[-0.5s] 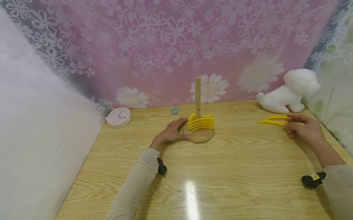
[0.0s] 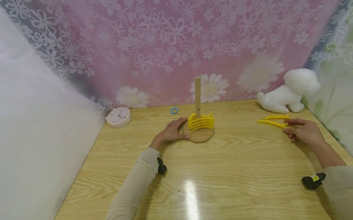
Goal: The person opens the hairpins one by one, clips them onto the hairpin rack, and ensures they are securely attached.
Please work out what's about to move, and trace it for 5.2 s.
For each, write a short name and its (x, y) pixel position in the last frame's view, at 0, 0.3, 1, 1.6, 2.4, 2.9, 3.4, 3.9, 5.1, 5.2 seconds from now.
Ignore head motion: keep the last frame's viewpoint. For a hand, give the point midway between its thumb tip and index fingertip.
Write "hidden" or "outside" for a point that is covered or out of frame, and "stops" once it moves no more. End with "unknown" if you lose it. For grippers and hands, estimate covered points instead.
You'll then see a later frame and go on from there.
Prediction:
yellow hair clip: (272, 123) (273, 123) (258, 118) (240, 110) (212, 109) (202, 112) (201, 113) stops
right hand: (284, 125) (285, 125) (271, 117) (255, 109) (224, 107) (215, 109) (214, 111) (213, 112) (240, 112) (247, 112)

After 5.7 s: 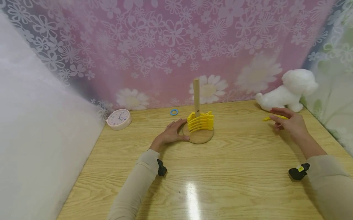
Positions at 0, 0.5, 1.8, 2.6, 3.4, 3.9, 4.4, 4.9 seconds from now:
yellow hair clip: (277, 118) (277, 118) (263, 120) (239, 108) (214, 108) (203, 109) (200, 111) (200, 112)
right hand: (272, 112) (285, 115) (275, 121) (254, 106) (229, 106) (217, 107) (214, 108) (213, 109)

